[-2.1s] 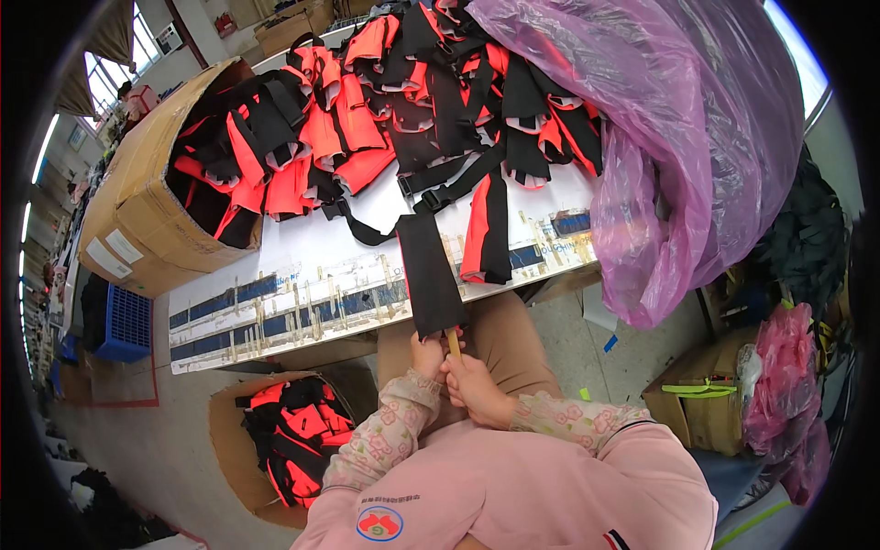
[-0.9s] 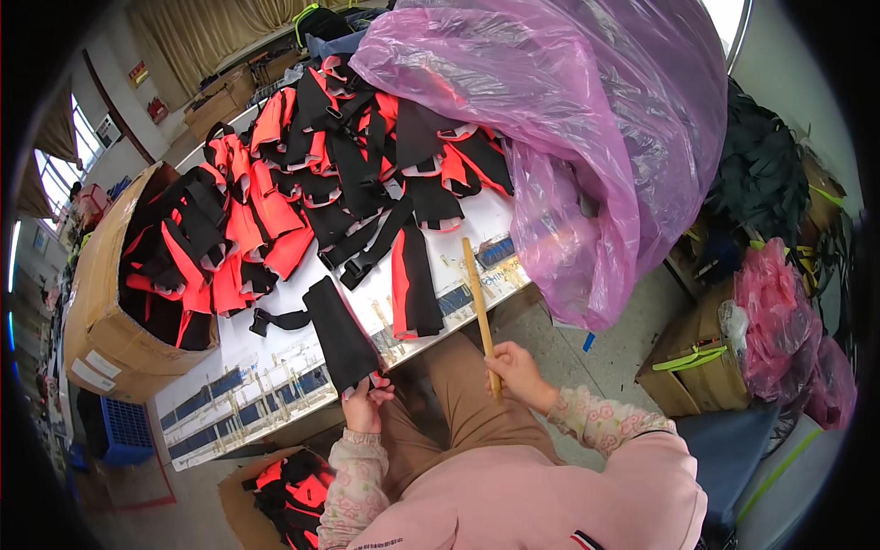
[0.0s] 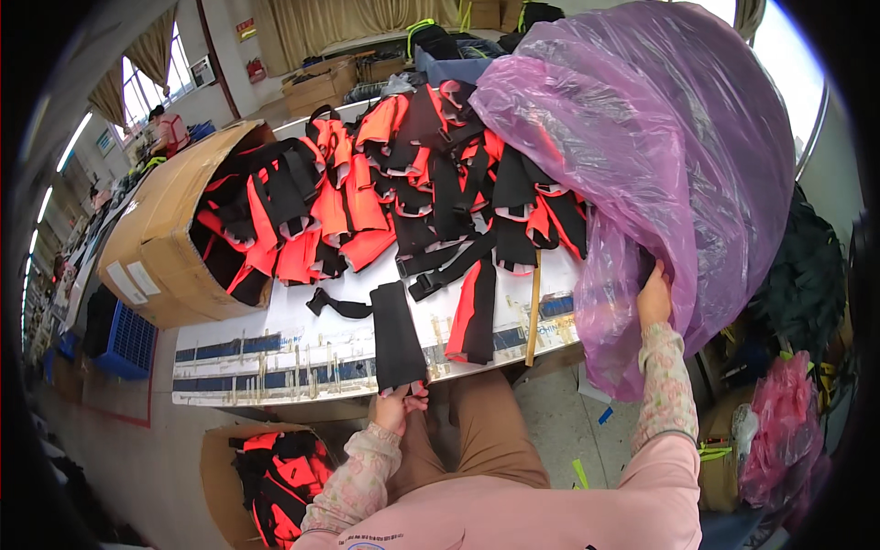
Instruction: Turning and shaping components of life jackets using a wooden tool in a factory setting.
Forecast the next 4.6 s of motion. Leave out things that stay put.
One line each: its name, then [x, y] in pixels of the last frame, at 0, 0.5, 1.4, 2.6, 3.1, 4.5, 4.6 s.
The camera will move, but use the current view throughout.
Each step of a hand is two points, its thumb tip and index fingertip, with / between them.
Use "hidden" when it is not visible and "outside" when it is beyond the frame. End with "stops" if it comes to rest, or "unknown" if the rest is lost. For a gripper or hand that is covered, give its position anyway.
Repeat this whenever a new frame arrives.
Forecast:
black and orange strapped fabric sleeve: [397, 337] [396, 328] [388, 314] [395, 317] [401, 319] [409, 344] [398, 348]
gray foam insert: hidden [504, 360] [413, 341] [414, 396] [413, 388] hidden hidden
left hand: [408, 382]/[418, 384] [409, 372]/[418, 370] [407, 349]/[415, 344] [406, 356]/[420, 350] [411, 362]/[427, 356] [428, 389]/[431, 382] [423, 389]/[425, 381]
right hand: [655, 291]/[665, 265] [572, 335]/[554, 325] [449, 381]/[432, 350] [459, 422]/[432, 405] [447, 413]/[428, 394] [425, 395]/[428, 398] [421, 395]/[421, 395]

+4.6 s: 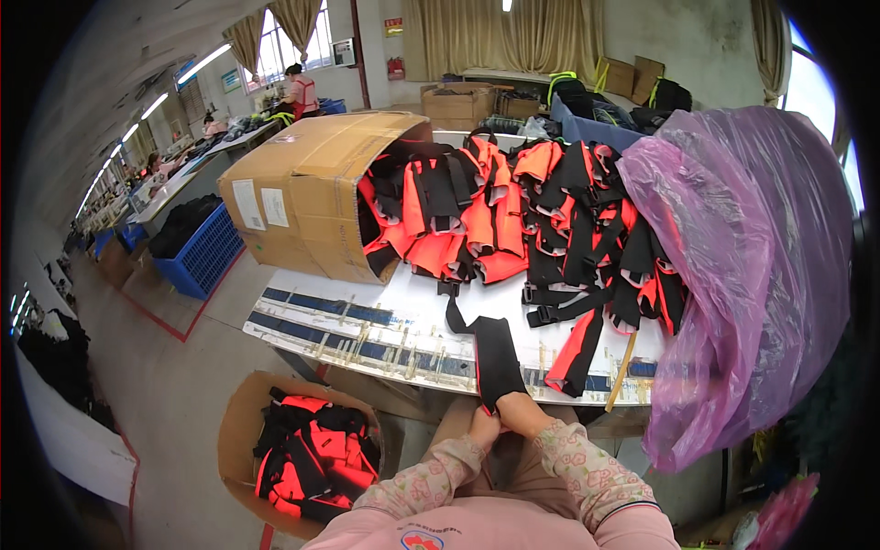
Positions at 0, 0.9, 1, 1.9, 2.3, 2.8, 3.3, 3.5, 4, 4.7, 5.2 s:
black and orange strapped fabric sleeve: [498, 360] [499, 352] [507, 357] [501, 362] [501, 351] [501, 349] [493, 352] [487, 351] [481, 350] [503, 385] [468, 392]
left hand: [507, 403]/[509, 398] [504, 404]/[502, 391] [501, 403]/[503, 394] [493, 402]/[496, 395] [500, 395]/[501, 393] [485, 387]/[494, 396] [486, 406]/[490, 407] [489, 408]/[495, 409] [485, 404]/[491, 408] [466, 357]/[497, 350] [451, 372]/[456, 361]
right hand: [503, 408]/[502, 409] [490, 407]/[491, 406] [487, 405]/[489, 404] [490, 411]/[488, 408] [502, 396]/[499, 386] [501, 399]/[496, 395] [485, 405]/[496, 366] [475, 385]/[491, 349] [477, 385]/[486, 352] [531, 422]/[531, 403] [528, 430]/[525, 423]

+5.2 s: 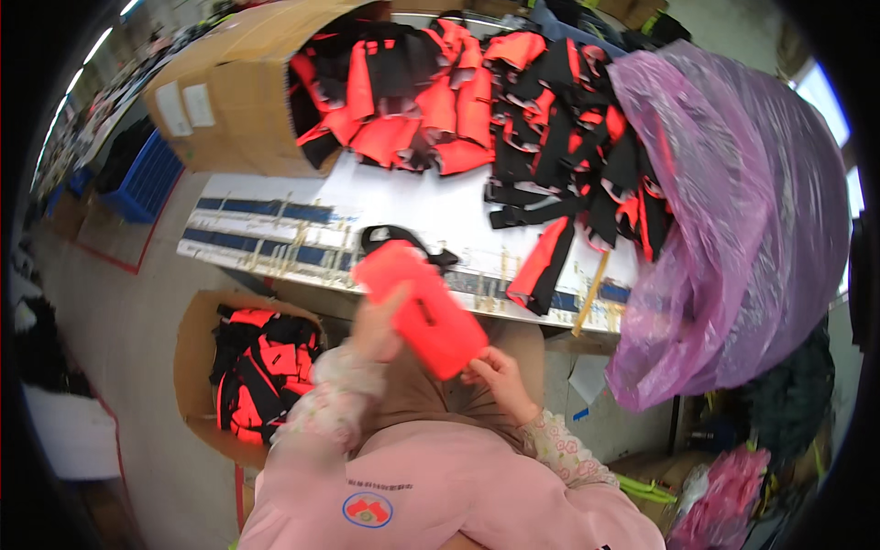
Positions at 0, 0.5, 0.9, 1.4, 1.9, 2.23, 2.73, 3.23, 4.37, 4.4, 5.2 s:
black and orange strapped fabric sleeve: [542, 267] [539, 267] [518, 288] [453, 209] [452, 246] [459, 219] [460, 251] [464, 243] [464, 246] [464, 246] [446, 255]
left hand: [400, 287]/[407, 272] [311, 333]/[296, 300] [475, 337]/[485, 292] [425, 272]/[431, 228] [430, 277]/[431, 257] [424, 263]/[437, 252] [445, 287]/[452, 287] [449, 269]/[458, 273] [453, 278]/[464, 267] [452, 277]/[463, 266] [452, 301]/[456, 297]
right hand: [488, 356]/[484, 346] [542, 305]/[546, 278] [490, 340]/[484, 322] [457, 279]/[449, 264] [478, 291]/[470, 251] [482, 278]/[472, 243] [475, 289]/[474, 280] [489, 267]/[483, 258] [470, 273]/[484, 263] [470, 275]/[483, 263] [469, 299]/[464, 277]

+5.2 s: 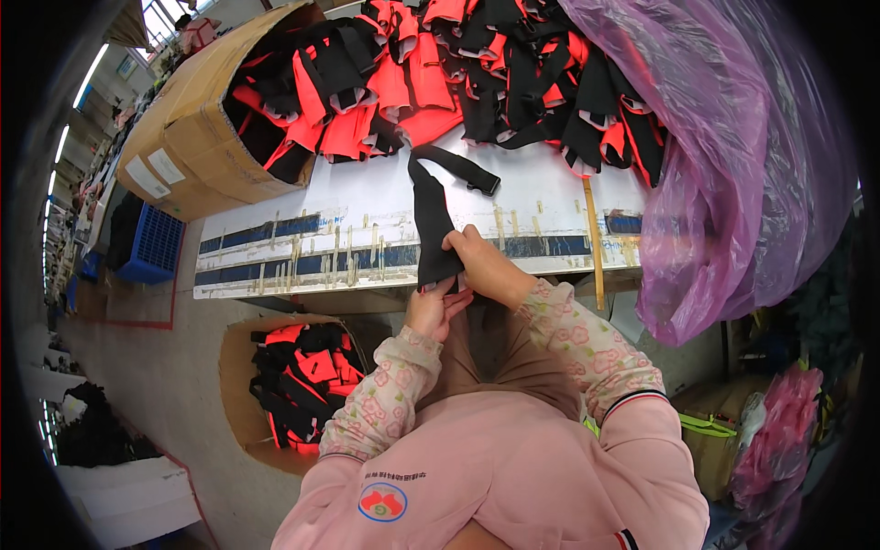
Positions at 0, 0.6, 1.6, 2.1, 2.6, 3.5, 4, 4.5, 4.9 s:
wooden stick: [595, 242] [595, 242] [595, 242] [595, 242] [595, 242] [595, 242] [595, 242] [595, 242] [587, 220]
left hand: [449, 274]/[454, 268] [449, 284]/[458, 283] [446, 283]/[458, 284] [445, 286]/[458, 286] [438, 282]/[454, 282] [445, 286]/[447, 278] [440, 289]/[449, 285] [442, 284]/[448, 280] [446, 281]/[454, 277]
right hand: [465, 268]/[453, 247] [466, 284]/[452, 260] [455, 264]/[456, 258] [465, 294]/[458, 268] [457, 285]/[459, 255] [410, 271]/[417, 229] [460, 294]/[434, 257] [487, 288]/[480, 255] [597, 279]/[605, 265]

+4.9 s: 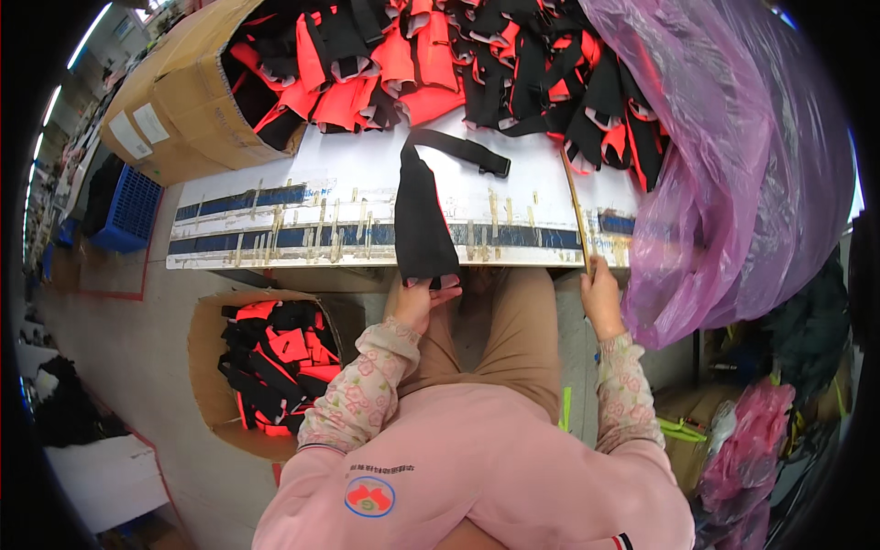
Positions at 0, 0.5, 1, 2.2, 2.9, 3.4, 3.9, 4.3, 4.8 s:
wooden stick: [579, 217] [492, 344] [485, 316] [462, 305] [467, 313] [451, 281] [477, 294] [589, 230] [590, 237]
black and orange strapped fabric sleeve: [422, 224] [423, 224] [427, 227] [420, 231] [422, 229] [425, 225] [365, 198] [419, 213] [421, 215]
left hand: [431, 266]/[439, 263] [437, 270]/[442, 263] [443, 270]/[455, 268] [444, 279]/[452, 274] [448, 270]/[453, 268] [442, 268]/[450, 279] [394, 241]/[403, 241] [431, 254]/[441, 261] [431, 258]/[439, 268]
right hand: [584, 277]/[593, 264] [557, 385]/[550, 391] [509, 350]/[516, 363] [482, 329]/[481, 344] [485, 358]/[480, 373] [451, 296]/[445, 311] [528, 348]/[527, 347] [593, 270]/[595, 265] [726, 216]/[732, 210]

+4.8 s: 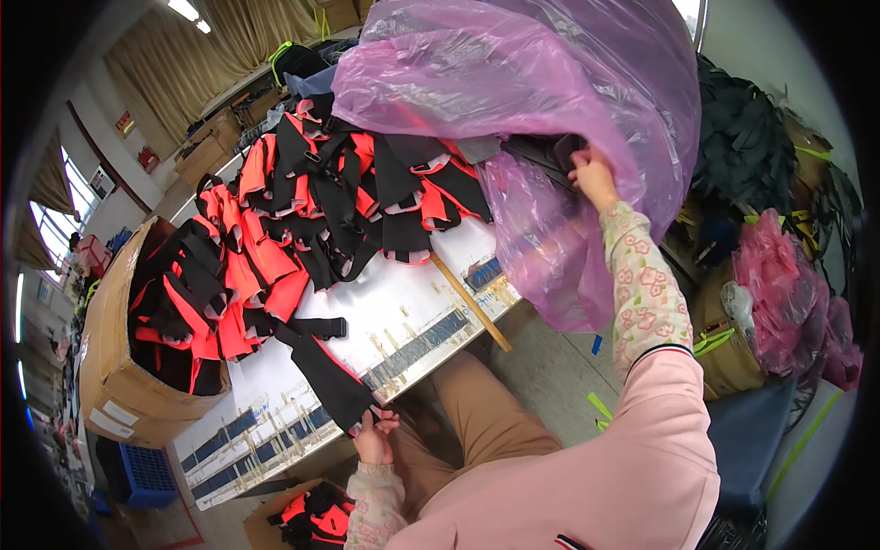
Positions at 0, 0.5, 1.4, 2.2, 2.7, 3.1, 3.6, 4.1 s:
black and orange strapped fabric sleeve: [334, 384] [332, 384] [338, 380] [330, 372] [339, 375] [342, 380] [347, 378] [362, 373]
gray foam insert: hidden hidden [422, 457] [371, 448] [367, 429] [364, 435] hidden hidden
left hand: [364, 409]/[377, 411] [360, 412]/[373, 413] [367, 406]/[379, 402] [353, 405]/[376, 392] [363, 400]/[378, 389] [391, 410]/[381, 398] [390, 410]/[384, 401] [404, 405]/[394, 395]
right hand: [574, 164]/[577, 151] [529, 168]/[540, 154] [396, 409]/[381, 404] [422, 473]/[377, 464] [391, 414]/[362, 408] [380, 426]/[372, 422] [398, 423]/[398, 420] [395, 417]/[384, 413]

